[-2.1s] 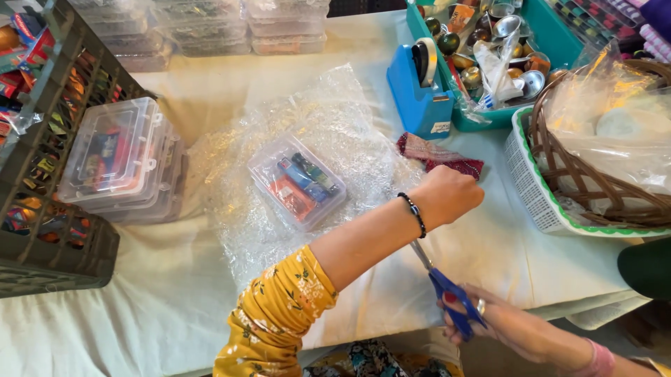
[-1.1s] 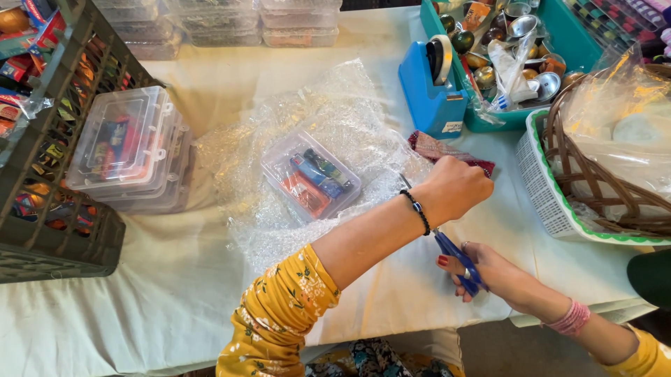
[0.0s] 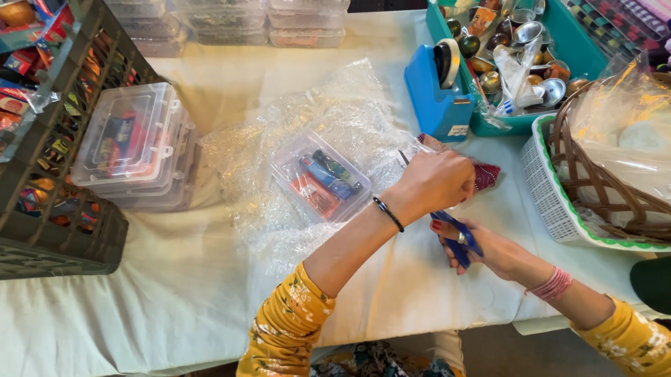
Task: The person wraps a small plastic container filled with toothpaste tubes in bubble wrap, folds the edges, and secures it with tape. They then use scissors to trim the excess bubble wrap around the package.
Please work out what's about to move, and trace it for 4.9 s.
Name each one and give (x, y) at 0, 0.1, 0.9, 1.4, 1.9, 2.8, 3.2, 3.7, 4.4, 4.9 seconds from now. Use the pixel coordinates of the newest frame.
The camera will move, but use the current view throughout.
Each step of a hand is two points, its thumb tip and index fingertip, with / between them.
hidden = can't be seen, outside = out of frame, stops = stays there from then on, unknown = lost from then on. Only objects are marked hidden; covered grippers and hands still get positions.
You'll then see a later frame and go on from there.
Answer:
blue-handled scissors: (436, 212) (435, 213) (415, 173) (431, 182) (430, 183) (414, 163) (407, 161) (392, 143) (373, 131) (373, 112)
small clear container of toothpaste tubes: (321, 179) (321, 179) (313, 180) (314, 178) (324, 176) (324, 176) (324, 176) (324, 176) (333, 174) (337, 173)
left hand: (460, 189)/(463, 194) (461, 185)/(464, 190) (468, 191)/(470, 177) (463, 150)/(468, 146) (473, 162)/(474, 155) (487, 179)/(487, 171) (489, 173)/(489, 164) (495, 173)/(494, 164) (494, 162)/(491, 157) (512, 177)/(508, 174)
right hand: (440, 226)/(445, 246) (442, 228)/(445, 246) (450, 219)/(435, 205) (455, 207)/(448, 221) (456, 210)/(447, 210) (461, 177)/(436, 169) (458, 166)/(434, 149) (408, 153)/(406, 160) (484, 142)/(463, 140) (364, 136)/(393, 142)

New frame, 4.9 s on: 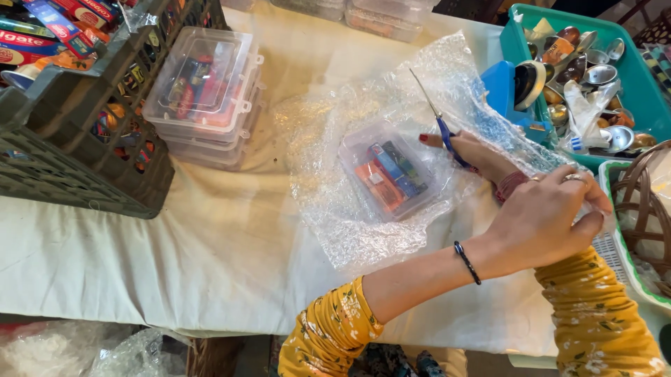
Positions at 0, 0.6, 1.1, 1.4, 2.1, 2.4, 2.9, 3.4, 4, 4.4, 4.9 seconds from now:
blue-handled scissors: (439, 119) (431, 107) (429, 115) (443, 140) (437, 107) (440, 97) (440, 89) (468, 104) (483, 145) (431, 145) (395, 179)
bubble wrap offcut strip: hidden hidden hidden hidden (528, 143) (533, 150) (537, 160) (493, 148) (295, 196) (253, 235) (237, 239)
left hand: (598, 216)/(592, 211) (596, 217)/(592, 214) (592, 216)/(591, 210) (603, 213)/(602, 208) (615, 235)/(620, 231) (629, 260)/(631, 253) (637, 271)/(634, 264) (480, 230)/(458, 233) (265, 242)/(266, 217) (262, 236)/(252, 236) (255, 236)/(238, 235)
right hand: (426, 141)/(450, 153) (412, 141)/(432, 127) (416, 150)/(435, 134) (430, 174)/(453, 172) (418, 130)/(443, 150) (416, 122)/(446, 139) (413, 117)/(444, 127) (468, 135)/(479, 121) (476, 178)/(482, 172) (432, 184)/(445, 166) (419, 209)/(427, 181)

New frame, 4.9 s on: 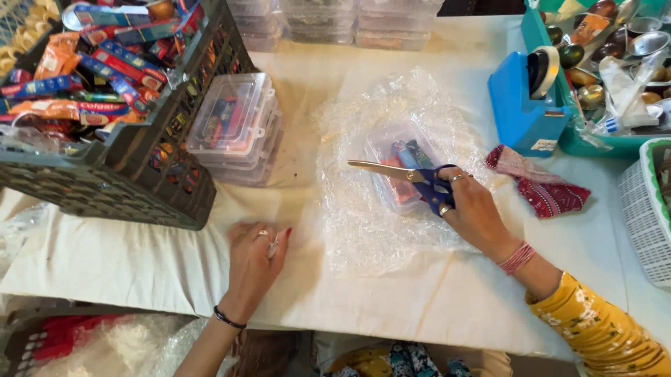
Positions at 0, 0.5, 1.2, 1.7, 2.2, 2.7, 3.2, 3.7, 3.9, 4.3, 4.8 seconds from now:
blue-handled scissors: (413, 176) (425, 143) (415, 151) (410, 153) (463, 144) (434, 124) (442, 205) (385, 254) (379, 247) (372, 237) (374, 245)
bubble wrap sheet: (396, 176) (405, 177) (426, 183) (414, 176) (407, 178) (402, 158) (399, 146) (396, 139) (394, 136) (390, 133) (389, 133)
small clear container of toothpaste tubes: (404, 168) (410, 173) (406, 170) (413, 163) (418, 160) (404, 136) (397, 128) (400, 126) (397, 125) (388, 130) (388, 130)
bubble wrap offcut strip: (273, 244) hidden hidden (313, 181) (305, 210) (314, 206) (325, 228) (321, 232) stops
left hand: (288, 241)/(273, 241) (412, 280)/(412, 270) (334, 144)/(304, 137) (324, 164)/(325, 163) (336, 201)/(333, 207) (333, 190)/(334, 196) (347, 211)/(345, 212) (342, 217)/(341, 210) (344, 220)/(341, 210) (345, 224)/(348, 217) (343, 215)/(349, 217)
right hand: (441, 204)/(444, 174) (448, 181)/(449, 153) (436, 179)/(447, 152) (441, 164)/(436, 140) (458, 180)/(475, 157) (447, 143)/(459, 121) (454, 245)/(448, 244) (401, 280)/(397, 300) (396, 273)/(389, 290) (383, 259)/(380, 272) (384, 270)/(376, 283)

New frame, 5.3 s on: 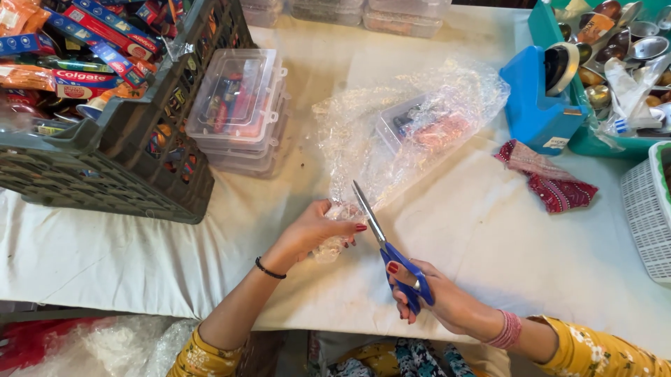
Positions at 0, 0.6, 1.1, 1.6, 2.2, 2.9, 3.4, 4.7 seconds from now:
blue-handled scissors: (384, 244) (376, 226) (375, 206) (370, 195) (358, 183) (362, 188) (355, 178) (501, 140)
bubble wrap offcut strip: (330, 243) (332, 244) (334, 247) (333, 250) (305, 204) (314, 192) (312, 195) hidden
left hand: (359, 227)/(356, 222) (362, 231)/(359, 234) (363, 239)/(362, 239) (361, 241)/(362, 237) (312, 173)/(306, 160) (327, 157)/(321, 162) (325, 163)/(322, 163) (326, 137)/(331, 129)
right hand: (397, 270)/(392, 280) (386, 246)/(381, 267) (385, 216)/(377, 242) (378, 206)/(367, 228) (360, 197)/(366, 216) (371, 197)/(369, 220) (361, 184)/(364, 204) (487, 187)/(488, 170)

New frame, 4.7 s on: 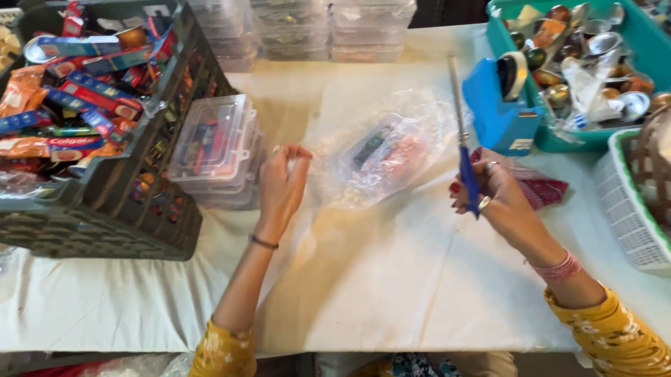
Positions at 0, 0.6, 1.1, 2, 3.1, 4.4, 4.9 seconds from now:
blue-handled scissors: (463, 147) (455, 137) (405, 126) (472, 123) (420, 132) (480, 145) (522, 199)
bubble wrap sheet: (386, 150) (381, 167) (389, 178) (374, 173) (353, 183) (357, 155) (365, 165)
small clear container of toothpaste tubes: (386, 153) (394, 165) (396, 171) (359, 174) (356, 176) (347, 145) (353, 144)
left hand: (303, 164)/(307, 156) (354, 160)/(344, 153) (356, 153)/(348, 150) (423, 244)/(436, 224) (305, 194)/(292, 184) (423, 143)/(420, 141) (433, 207)/(433, 200)
right hand: (458, 192)/(458, 176) (445, 175)/(450, 164) (412, 154)/(429, 137) (456, 151)/(470, 146) (442, 152)/(446, 133) (475, 166)/(473, 163) (528, 230)/(524, 236)

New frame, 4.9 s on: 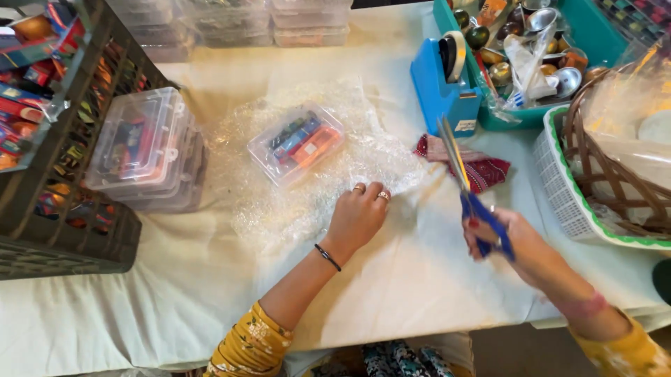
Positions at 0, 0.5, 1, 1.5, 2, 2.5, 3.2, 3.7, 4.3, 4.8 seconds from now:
blue-handled scissors: (467, 195) (436, 222) (427, 205) (428, 204) (435, 212) (447, 200) (451, 191) (450, 186) (428, 150) (432, 147)
bubble wrap sheet: (312, 165) (311, 166) (312, 165) (313, 160) (313, 162) (314, 165) (314, 165) (313, 149) (317, 151) (322, 154)
small clear container of toothpaste tubes: (298, 145) (298, 145) (298, 145) (298, 145) (298, 145) (301, 145) (302, 147) (311, 142) (311, 148) (315, 151)
left hand: (383, 205)/(383, 199) (383, 207)/(385, 203) (382, 206)/(387, 196) (398, 181)/(388, 178) (436, 166)/(436, 164) (447, 154)/(443, 153) (452, 151)/(451, 153) (452, 152)/(452, 153) (455, 153)/(457, 153) (463, 152)/(461, 148)
right hand: (472, 226)/(471, 231) (439, 239)/(439, 247) (433, 217)/(444, 236) (436, 216)/(449, 237) (458, 216)/(443, 225) (462, 219)/(455, 224) (469, 223)/(462, 217) (462, 194)/(458, 202) (450, 189)/(442, 179) (474, 190)/(460, 174)

